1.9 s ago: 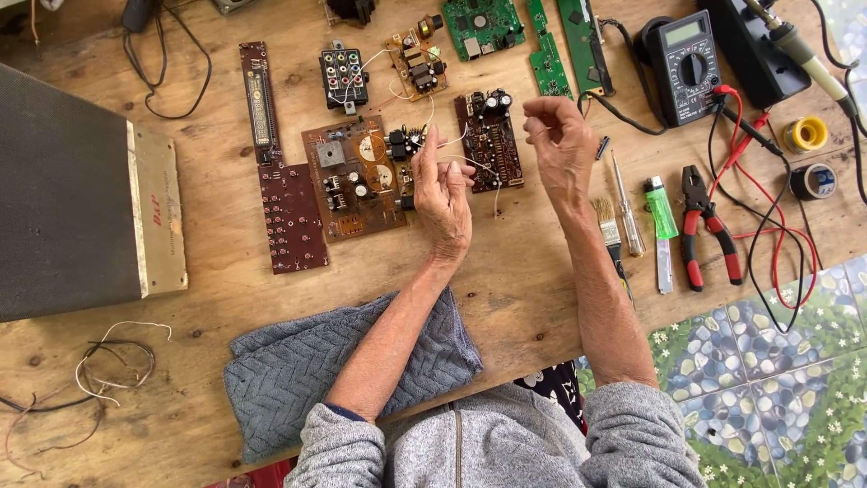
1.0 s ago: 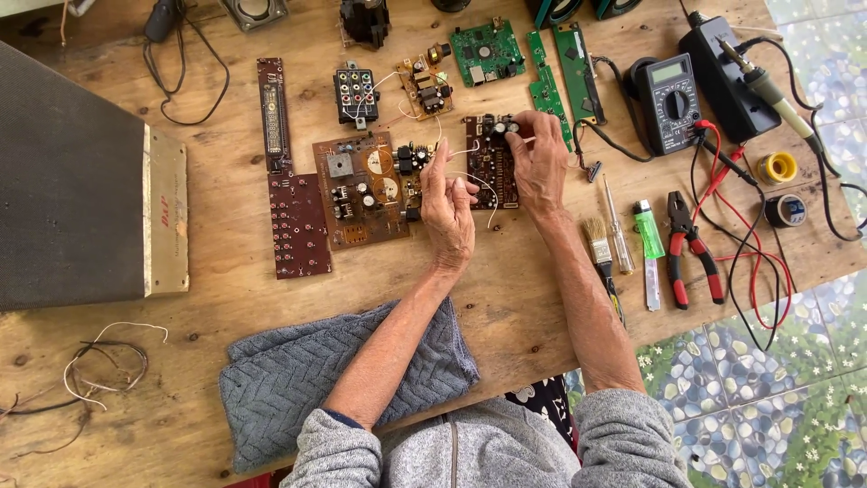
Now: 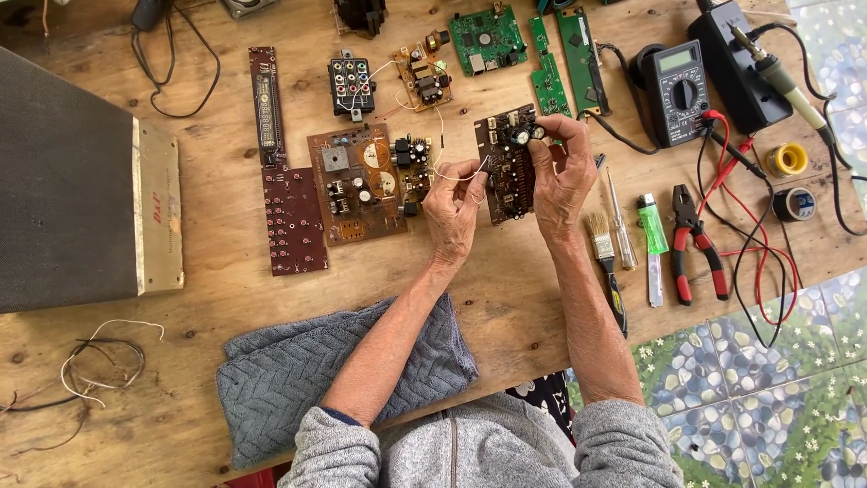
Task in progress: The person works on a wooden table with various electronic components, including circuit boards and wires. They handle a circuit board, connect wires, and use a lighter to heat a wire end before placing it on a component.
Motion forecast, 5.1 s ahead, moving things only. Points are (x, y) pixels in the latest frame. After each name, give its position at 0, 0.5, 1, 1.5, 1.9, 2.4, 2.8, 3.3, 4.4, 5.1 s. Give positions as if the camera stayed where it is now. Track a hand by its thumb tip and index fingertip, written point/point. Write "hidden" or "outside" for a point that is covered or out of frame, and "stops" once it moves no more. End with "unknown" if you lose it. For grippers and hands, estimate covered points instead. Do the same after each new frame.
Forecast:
left hand: (485, 174)/(481, 166) (480, 172)/(481, 171) (484, 174)/(483, 176) stops
right hand: (534, 133)/(541, 123) (529, 139)/(542, 126) (527, 140)/(540, 127) (521, 145)/(533, 130) stops

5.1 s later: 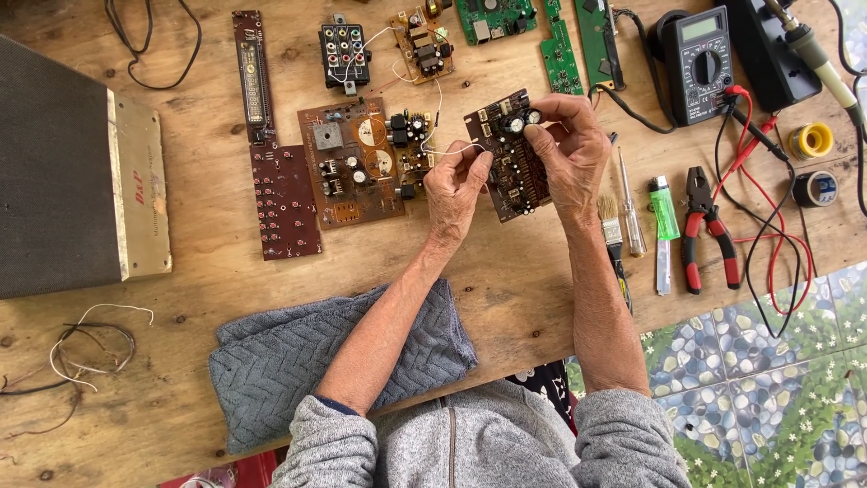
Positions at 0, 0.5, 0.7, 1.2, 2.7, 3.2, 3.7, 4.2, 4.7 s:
dark brown circuit board with capacitors: (509, 156) (506, 158) (505, 158) (523, 145) (494, 121) stops
small yellow circuit board with white wires: (424, 46) (424, 46) (424, 46) (424, 46) (424, 46) (415, 43) (424, 50) (461, 83) (477, 92)
left hand: (488, 153)/(487, 158) (480, 152)/(484, 163) (480, 151)/(483, 161) (491, 155)/(492, 160) (521, 179)/(504, 188) (502, 178)/(501, 183) (497, 169)/(499, 171) (450, 159)/(411, 124) (460, 156)/(446, 133)
right hand: (524, 121)/(537, 108) (521, 124)/(533, 108) (518, 124)/(532, 106) (545, 104)/(552, 93) (446, 59)/(451, 54) (420, 56)/(433, 39) (447, 61)/(447, 44) (485, 105)/(487, 82) (502, 124)/(505, 93)

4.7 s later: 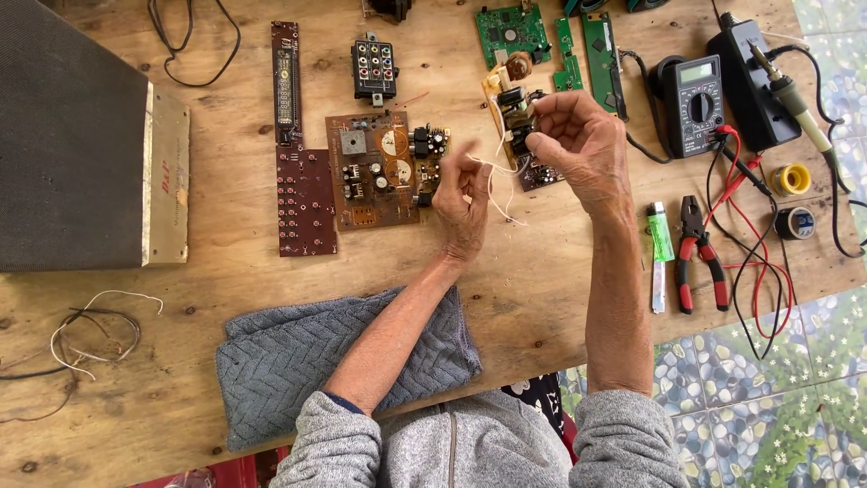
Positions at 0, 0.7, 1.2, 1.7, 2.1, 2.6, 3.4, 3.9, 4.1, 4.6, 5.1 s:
small yellow circuit board with white wires: (511, 108) (447, 68) stops
black RCA jack panel: (374, 69) (374, 69) (374, 69) (374, 69) (374, 69) (374, 69) (374, 69) (374, 69) (375, 72) (378, 69) (405, 56)
left hand: (486, 167)/(474, 145) (514, 172)/(514, 179) (503, 166)/(505, 173) (509, 169)/(511, 172) (513, 170)/(516, 179) (509, 172)/(508, 185) (505, 192)/(494, 202) (514, 193)/(507, 198) (505, 196)/(506, 197) (509, 193)/(508, 195) (509, 181)/(507, 175)
right hand: (530, 139)/(535, 112) (460, 80)/(465, 61) (445, 73)/(458, 60) (501, 23)/(505, 18) (486, 46)/(482, 38) (439, 74)/(451, 53) (387, 104)/(377, 88) (391, 53)/(394, 57) (348, 59)/(394, 42) (366, 76)/(391, 46) (408, 44)/(405, 44)

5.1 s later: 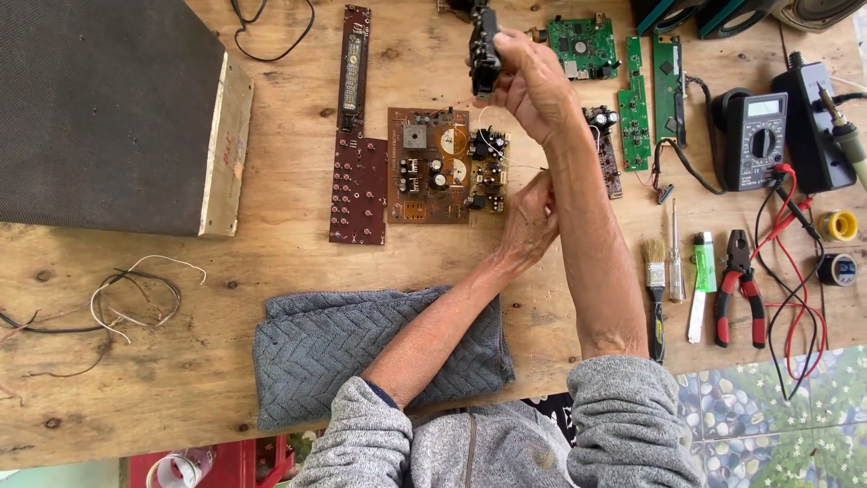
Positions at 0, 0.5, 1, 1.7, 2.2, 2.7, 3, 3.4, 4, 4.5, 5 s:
black RCA jack panel: (484, 53) (531, 59) (532, 79) (536, 98) (509, 118) (482, 115) (488, 125) (479, 123) (500, 135) (498, 133) (502, 141)
left hand: (564, 191)/(563, 185) (546, 179)/(558, 183) (546, 179)/(558, 188) (518, 163)/(531, 160) (528, 128)/(502, 100) (464, 103)/(473, 97) (481, 104)/(484, 101) (469, 101)/(471, 105) (488, 111)/(495, 109) (482, 113)/(489, 102) (499, 117)/(502, 120)
right hand: (495, 41)/(485, 41) (551, 51)/(530, 43) (553, 78)/(540, 61) (549, 101)/(548, 72) (496, 139)/(531, 75) (529, 125)/(528, 101) (533, 120)/(535, 98) (542, 116)/(539, 91) (538, 119)/(535, 88) (530, 121)/(538, 91) (543, 116)/(542, 103)

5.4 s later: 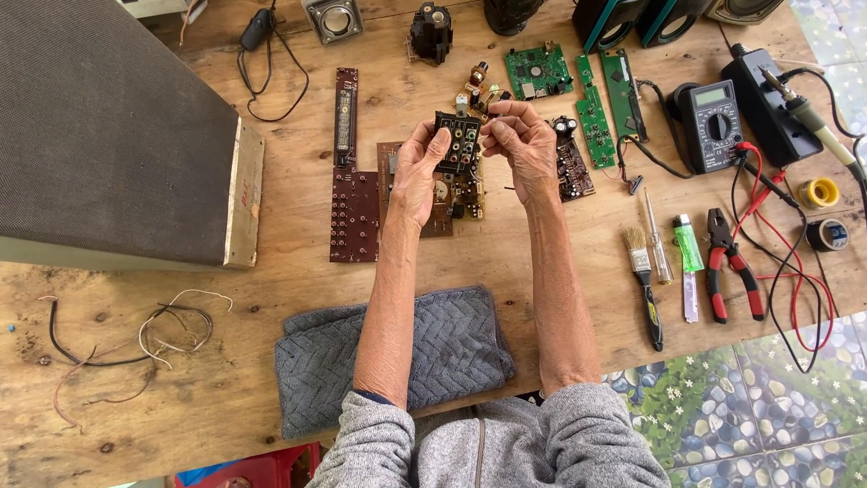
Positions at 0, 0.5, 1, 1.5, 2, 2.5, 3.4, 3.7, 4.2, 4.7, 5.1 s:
black RCA jack panel: (457, 144) (452, 143) (452, 143) (461, 144) (471, 141) (473, 144) (449, 124) (453, 124) (459, 133) (446, 123) (454, 121)
left hand: (447, 127)/(451, 129) (442, 125)/(448, 126) (435, 127)/(441, 123) (445, 126)/(446, 116) (452, 129)/(453, 115) (459, 135)/(457, 115) (437, 124)/(418, 108) (446, 126)/(422, 102) (451, 129)/(435, 104) (433, 122)/(417, 112) (456, 126)/(428, 111)
right hand: (494, 122)/(492, 110) (491, 122)/(492, 117) (491, 118)/(483, 108) (485, 123)/(481, 113) (496, 116)/(493, 112) (495, 117)/(492, 113) (483, 122)/(481, 116) (479, 120)/(485, 99) (473, 134)/(475, 110) (484, 126)/(479, 104) (442, 157)/(464, 97)

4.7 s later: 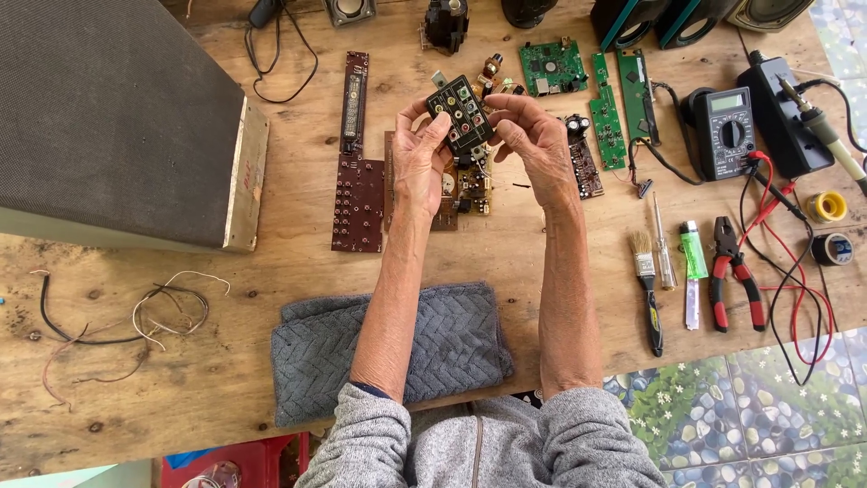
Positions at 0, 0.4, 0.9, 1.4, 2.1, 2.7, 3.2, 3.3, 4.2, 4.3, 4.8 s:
black RCA jack panel: (459, 115) (467, 114) (487, 72) (434, 77) (421, 89) stops
left hand: (445, 114)/(429, 103) (469, 119)/(441, 103) (403, 98)/(388, 84) (349, 100)/(344, 90) (349, 103)/(342, 91) (344, 104)/(339, 90) (344, 104)/(339, 90) (341, 105)/(336, 91) (379, 100)/(376, 88) (382, 104)/(376, 91) (390, 104)/(383, 89)
right hand: (499, 121)/(494, 98) (453, 150)/(479, 90) (475, 99)/(505, 47) (429, 90)/(453, 67) (404, 90)/(447, 86) (422, 71)/(440, 70) (446, 84)/(434, 72) (443, 84)/(437, 72) (519, 130)/(518, 127) (509, 121)/(505, 120) (518, 131)/(500, 127)

